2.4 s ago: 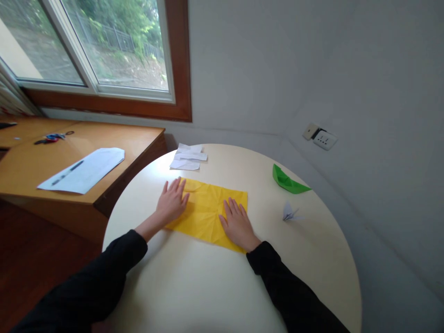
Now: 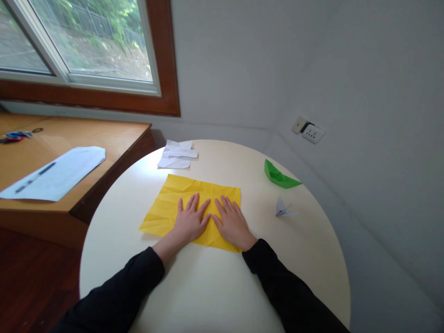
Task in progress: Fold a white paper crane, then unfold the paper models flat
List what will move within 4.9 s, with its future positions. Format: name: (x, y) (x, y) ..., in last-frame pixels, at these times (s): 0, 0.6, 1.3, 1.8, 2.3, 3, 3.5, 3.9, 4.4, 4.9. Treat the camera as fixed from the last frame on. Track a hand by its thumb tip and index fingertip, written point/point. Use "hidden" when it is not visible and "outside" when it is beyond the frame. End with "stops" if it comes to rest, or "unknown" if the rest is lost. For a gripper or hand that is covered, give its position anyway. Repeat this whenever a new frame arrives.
yellow creased paper sheet: (193, 209) (193, 209) (193, 209) (193, 209) (193, 209) (193, 209) (194, 199) stops

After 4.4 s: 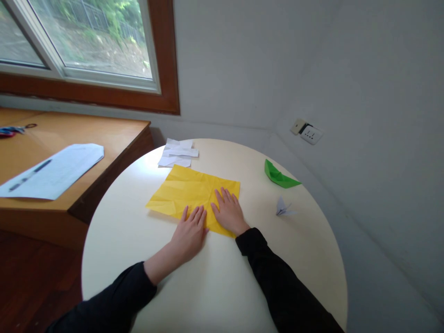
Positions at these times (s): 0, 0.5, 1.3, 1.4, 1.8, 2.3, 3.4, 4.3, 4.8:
yellow creased paper sheet: (196, 198) (197, 198) (214, 212) (216, 213) (212, 209) (212, 209) (211, 213) (199, 221) (194, 223)
left hand: (207, 226)/(208, 213) (203, 244)/(203, 225) (198, 230)/(201, 216) (204, 234)/(205, 217) (204, 239)/(206, 217) (201, 243)/(202, 218) (184, 227)/(192, 215) (185, 225)/(191, 218) (211, 239)/(217, 218)

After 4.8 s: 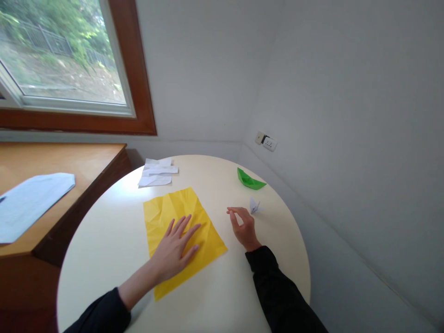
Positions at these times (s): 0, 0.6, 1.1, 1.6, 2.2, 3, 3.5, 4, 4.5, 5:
yellow creased paper sheet: (180, 235) (174, 232) (174, 232) (164, 232) stops
white paper crane: (254, 206) (255, 206) (245, 202) (238, 196) (224, 187) stops
left hand: (196, 246)/(200, 226) (202, 239)/(202, 224) (194, 237)/(197, 223) (191, 234)/(193, 221) stops
right hand: (232, 212)/(226, 211) (247, 209)/(266, 196) (245, 208)/(260, 195) (236, 199)/(245, 187) (226, 187)/(235, 179) (233, 187)/(238, 181) stops

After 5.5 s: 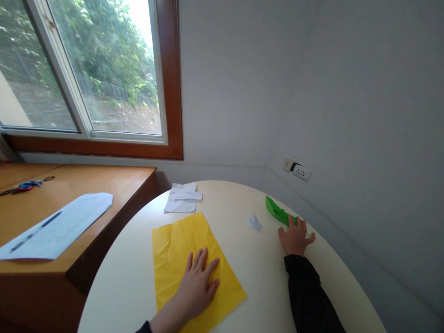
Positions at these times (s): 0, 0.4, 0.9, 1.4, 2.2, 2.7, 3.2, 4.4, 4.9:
green paper boat: (281, 214) (282, 219) (283, 219) (277, 218) (270, 225) (245, 240) (228, 256) (216, 258) (215, 255)
right hand: (285, 227)/(289, 216) (287, 228)/(285, 223) (285, 229)/(281, 227) (276, 229)/(273, 225) (275, 226)/(271, 222) (249, 238)/(247, 231) (235, 251)/(229, 242) (230, 255)/(224, 242) (230, 251)/(224, 240)

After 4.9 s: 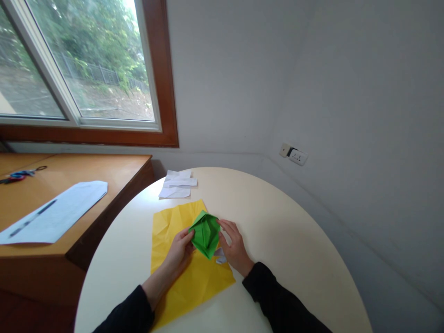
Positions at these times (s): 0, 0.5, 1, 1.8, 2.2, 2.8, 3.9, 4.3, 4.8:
green paper boat: (206, 235) (196, 231) (198, 229) (198, 228) (199, 230) (198, 229) (209, 231) (209, 230) (200, 236)
left hand: (198, 231)/(201, 229) (194, 229)/(195, 229) (192, 228)/(195, 225) (193, 232)/(194, 224) (193, 233)/(194, 224) (194, 231)/(193, 226) (192, 236)/(185, 216) (190, 230)/(190, 221) (187, 224)/(185, 225)
right hand: (221, 232)/(215, 221) (218, 239)/(211, 233) (201, 253)/(200, 252) (204, 247)/(203, 252) (207, 245)/(205, 252) (214, 240)/(209, 241) (236, 222)/(233, 223) (236, 222)/(233, 223) (226, 227)/(223, 229)

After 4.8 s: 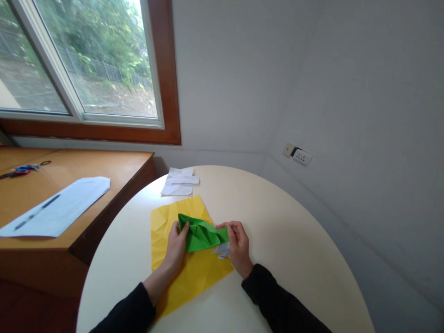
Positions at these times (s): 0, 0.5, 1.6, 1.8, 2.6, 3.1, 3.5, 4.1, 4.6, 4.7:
left hand: (189, 222)/(187, 223) (190, 221)/(184, 226) (198, 228)/(189, 213) (200, 229)/(193, 217) (202, 230)/(193, 218) (192, 222)/(193, 222) (187, 218)/(189, 221) stops
right hand: (229, 227)/(225, 228) (212, 244)/(210, 232) (221, 227)/(220, 231) (224, 225)/(223, 228) (227, 223)/(226, 225) (226, 224)/(225, 226) (225, 226)/(223, 228) stops

